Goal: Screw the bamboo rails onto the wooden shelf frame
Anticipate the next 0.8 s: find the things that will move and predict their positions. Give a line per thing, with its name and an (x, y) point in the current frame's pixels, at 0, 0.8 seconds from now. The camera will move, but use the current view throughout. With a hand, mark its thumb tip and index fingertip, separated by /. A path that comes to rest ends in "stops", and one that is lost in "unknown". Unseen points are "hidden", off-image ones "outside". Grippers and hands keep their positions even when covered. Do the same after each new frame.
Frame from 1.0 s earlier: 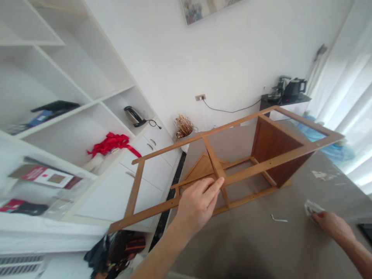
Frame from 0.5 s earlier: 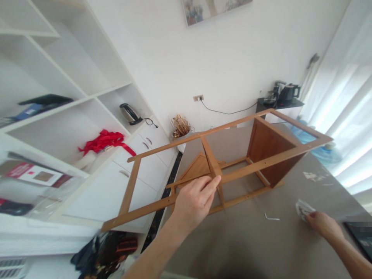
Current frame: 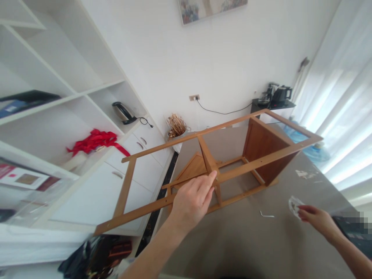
small clear plastic bag of screws: (290, 210) (265, 228)
left hand: (211, 191)/(217, 174) (186, 147)/(188, 147)

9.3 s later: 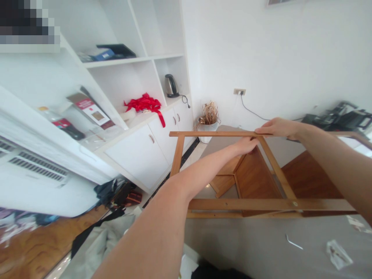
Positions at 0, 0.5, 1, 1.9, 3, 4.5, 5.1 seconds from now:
left hand: (259, 140)/(262, 143) (258, 141)/(261, 144) (259, 142)/(263, 145) (312, 213)/(313, 211) (317, 209)/(320, 200) (307, 220)/(300, 211) (307, 220)/(300, 211)

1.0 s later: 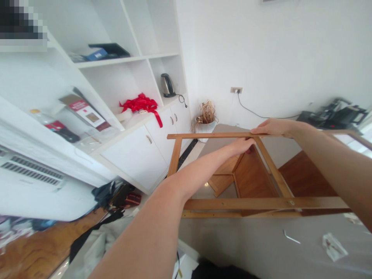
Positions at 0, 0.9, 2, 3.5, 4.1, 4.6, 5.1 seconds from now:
left hand: (256, 141)/(260, 144) (307, 212)/(308, 209) (311, 208)/(314, 199) (302, 219)/(295, 210) stops
right hand: (248, 133)/(259, 138) (365, 224)/(345, 212) (298, 235)/(293, 236) (324, 212)/(320, 214) (326, 214)/(325, 218) (322, 211)/(321, 215) (323, 212)/(319, 213)

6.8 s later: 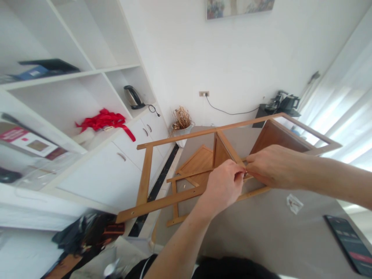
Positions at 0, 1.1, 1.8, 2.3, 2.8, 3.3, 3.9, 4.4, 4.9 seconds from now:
silver hex key: hidden (259, 182) (241, 167) (242, 167) (240, 165) (252, 183) (241, 167) (241, 164) (254, 184)
left hand: (242, 173)/(248, 176) (272, 194)/(259, 193) (234, 164)/(233, 173) (238, 162)/(238, 171) (231, 161)/(233, 162) (262, 189)/(252, 194) (232, 162)/(242, 167) (231, 163)/(237, 155) (263, 192)/(249, 195)

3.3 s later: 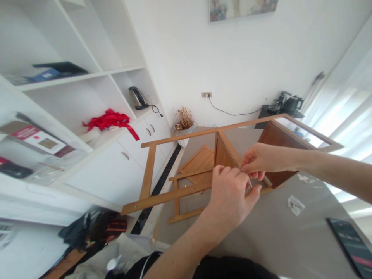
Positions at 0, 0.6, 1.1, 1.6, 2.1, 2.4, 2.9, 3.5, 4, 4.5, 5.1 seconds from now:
silver hex key: (249, 181) (240, 166) (240, 163) (251, 182) (247, 168) (253, 169) (259, 173) (257, 179) (249, 170) (252, 168) (258, 183)
small metal screw: (245, 173) (246, 173) (245, 172) (249, 174) (253, 175) hidden hidden hidden (257, 177) (257, 177) hidden
left hand: (259, 187)/(249, 192) (230, 161)/(240, 166) (229, 161)/(236, 154) (260, 189)/(247, 193) (236, 164)/(244, 164) (248, 161)/(255, 159) (256, 174)/(257, 176) (255, 186)/(253, 194) (240, 169)/(243, 172) (242, 167)/(247, 168) (264, 191)/(259, 200)
right hand: (244, 173)/(248, 176) (246, 169)/(242, 173) (250, 168)/(249, 173) (243, 172)/(247, 176) (255, 168)/(251, 171) (265, 171)/(256, 176) (268, 173)/(270, 179) (261, 174)/(267, 180) (261, 170)/(253, 176) (260, 175)/(248, 179) (261, 177)/(258, 180)

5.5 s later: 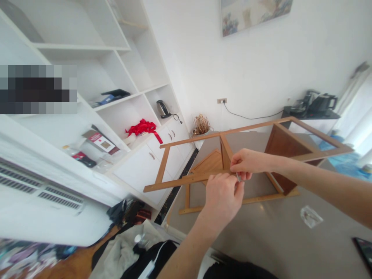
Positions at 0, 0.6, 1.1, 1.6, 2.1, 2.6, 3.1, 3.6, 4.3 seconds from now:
silver hex key: (238, 177) (229, 166) (233, 166) (232, 167) (231, 174) (229, 166) (230, 165) hidden hidden
left hand: (241, 184)/(238, 191) (220, 165)/(222, 168) (229, 161)/(233, 159) (231, 171)/(231, 177) (229, 178)/(228, 185) (221, 166)/(226, 167) (223, 166)/(229, 167) (215, 163)/(223, 158) (217, 163)/(223, 159)
right hand: (233, 172)/(235, 175) (235, 164)/(230, 164) (236, 168)/(235, 171) (236, 170)/(239, 174) (231, 170)/(238, 175) (234, 165)/(238, 172) (233, 168)/(224, 171) (226, 169)/(220, 173) (229, 171)/(221, 172)

